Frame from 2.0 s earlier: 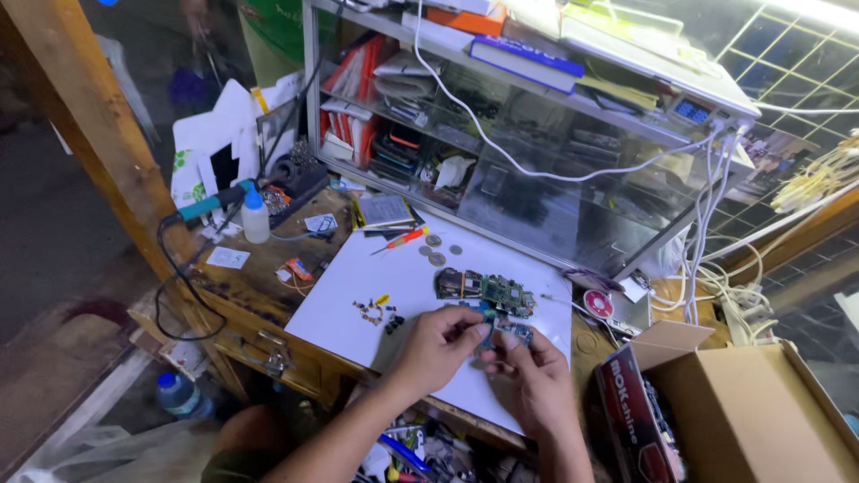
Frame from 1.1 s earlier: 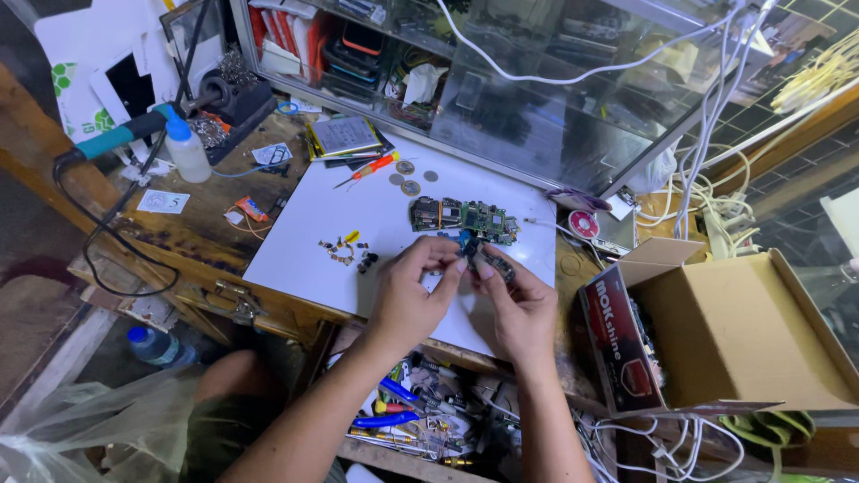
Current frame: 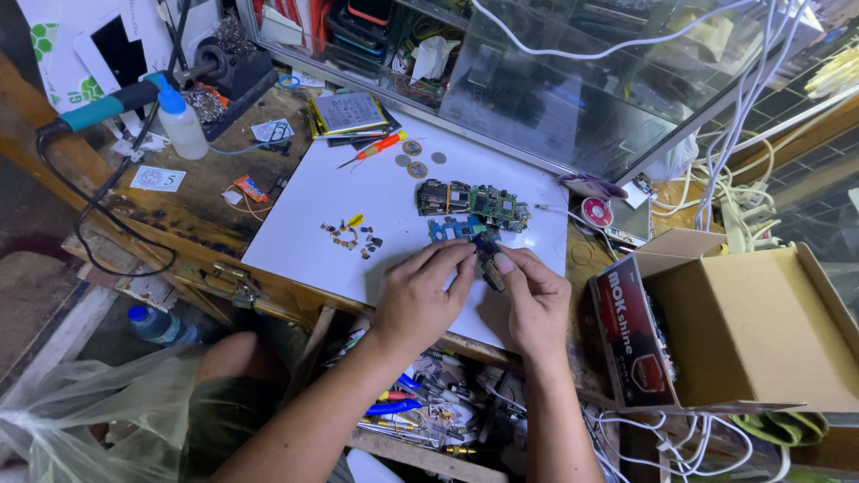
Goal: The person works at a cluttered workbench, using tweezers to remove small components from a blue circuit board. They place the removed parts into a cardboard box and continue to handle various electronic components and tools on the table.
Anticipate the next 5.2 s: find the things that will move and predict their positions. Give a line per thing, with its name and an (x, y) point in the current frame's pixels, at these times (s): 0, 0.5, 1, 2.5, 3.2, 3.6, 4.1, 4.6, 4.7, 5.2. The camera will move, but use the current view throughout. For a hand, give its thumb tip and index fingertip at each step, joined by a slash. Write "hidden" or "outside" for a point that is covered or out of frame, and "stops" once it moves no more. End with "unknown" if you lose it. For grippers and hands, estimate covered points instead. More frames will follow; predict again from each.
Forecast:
narrow blue circuit board: (490, 262) (483, 259) (494, 260) (486, 260) (484, 251) (487, 240) (494, 263) (501, 270) stops
right hand: (503, 263)/(494, 249) (492, 270)/(486, 254) (515, 258)/(499, 257) (502, 256)/(490, 246) (483, 265)/(481, 246) (504, 255)/(490, 250) (509, 265)/(501, 242) (488, 276)/(487, 259) stops

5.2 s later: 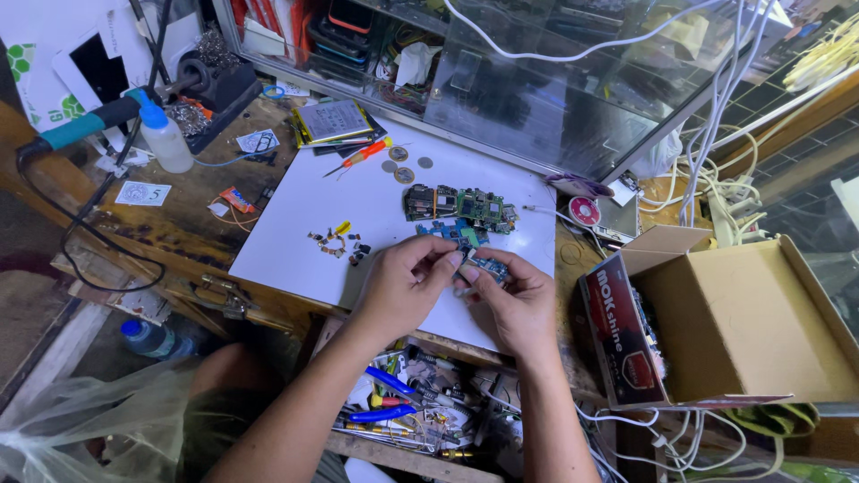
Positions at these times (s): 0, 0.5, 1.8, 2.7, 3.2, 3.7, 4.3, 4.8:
narrow blue circuit board: (482, 267) (473, 268) (476, 282) (460, 281) (452, 286) (454, 285) (465, 279) (584, 250)
left hand: (455, 260)/(453, 252) (448, 262)/(457, 246) (355, 223)/(349, 215) (427, 279)/(428, 267) (417, 289)/(414, 286) (386, 243)/(381, 239) (393, 275)/(397, 247) (547, 252)/(557, 234)
right hand: (471, 273)/(472, 253) (468, 279)/(470, 252) (475, 290)/(467, 273) (469, 291)/(462, 282) (464, 296)/(454, 286) (469, 298)/(458, 286) (470, 291)/(464, 275) (458, 275)/(471, 238)

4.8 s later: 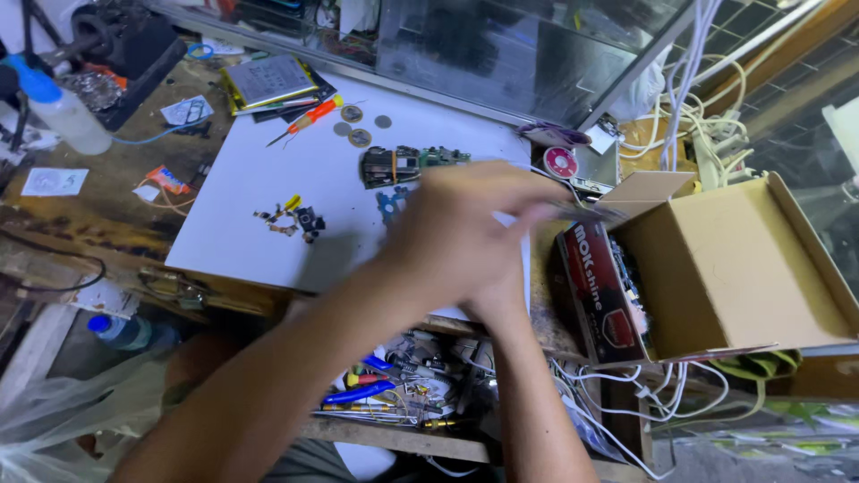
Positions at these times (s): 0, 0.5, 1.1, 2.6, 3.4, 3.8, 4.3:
narrow blue circuit board: (580, 211) (673, 248) hidden hidden hidden hidden hidden
wide blue circuit board with green patch: (395, 204) (395, 204) (454, 207) (455, 216) (459, 224) (443, 233) (441, 241)
left hand: (538, 213)/(549, 193) (656, 228)/(660, 218) (450, 217)/(438, 192) (437, 241)/(434, 192) (433, 229)/(415, 198) (441, 237)/(435, 217) (435, 238)/(443, 234)
right hand: (446, 241)/(460, 200) (489, 219)/(491, 198) (537, 205)/(534, 193) (528, 210)/(514, 196) (470, 233)/(471, 214) (457, 247)/(455, 228) (460, 245)/(471, 213)

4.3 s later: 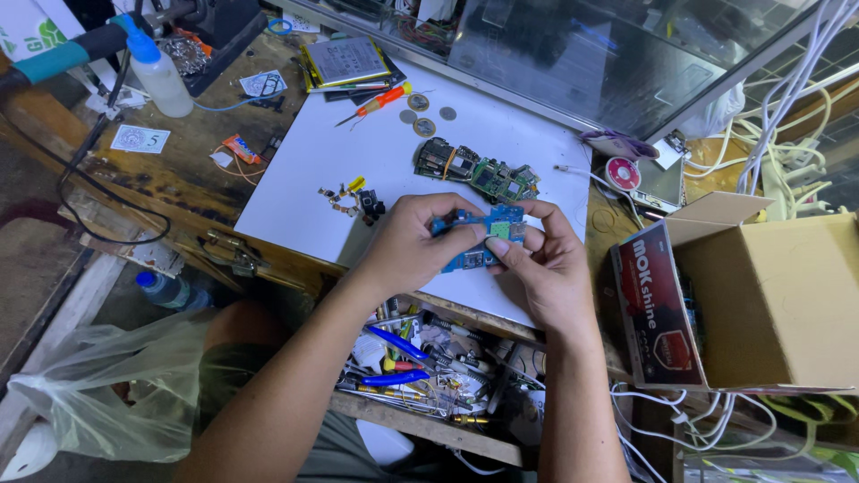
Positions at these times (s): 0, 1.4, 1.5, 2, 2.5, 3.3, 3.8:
wide blue circuit board with green patch: (482, 236) (499, 211) (496, 210) (484, 222) (479, 220) (464, 214) (470, 213)
left hand: (477, 233)/(484, 229) (418, 182)/(420, 172) (392, 186)/(389, 176) (464, 212)/(458, 195) (380, 186)/(376, 175) (436, 217)/(428, 173) (421, 203)/(438, 197)
right hand: (501, 242)/(513, 210) (533, 224)/(541, 199) (530, 224)/(538, 198) (515, 229)/(520, 196) (508, 238)/(523, 209) (510, 239)/(522, 198) (501, 238)/(502, 223)

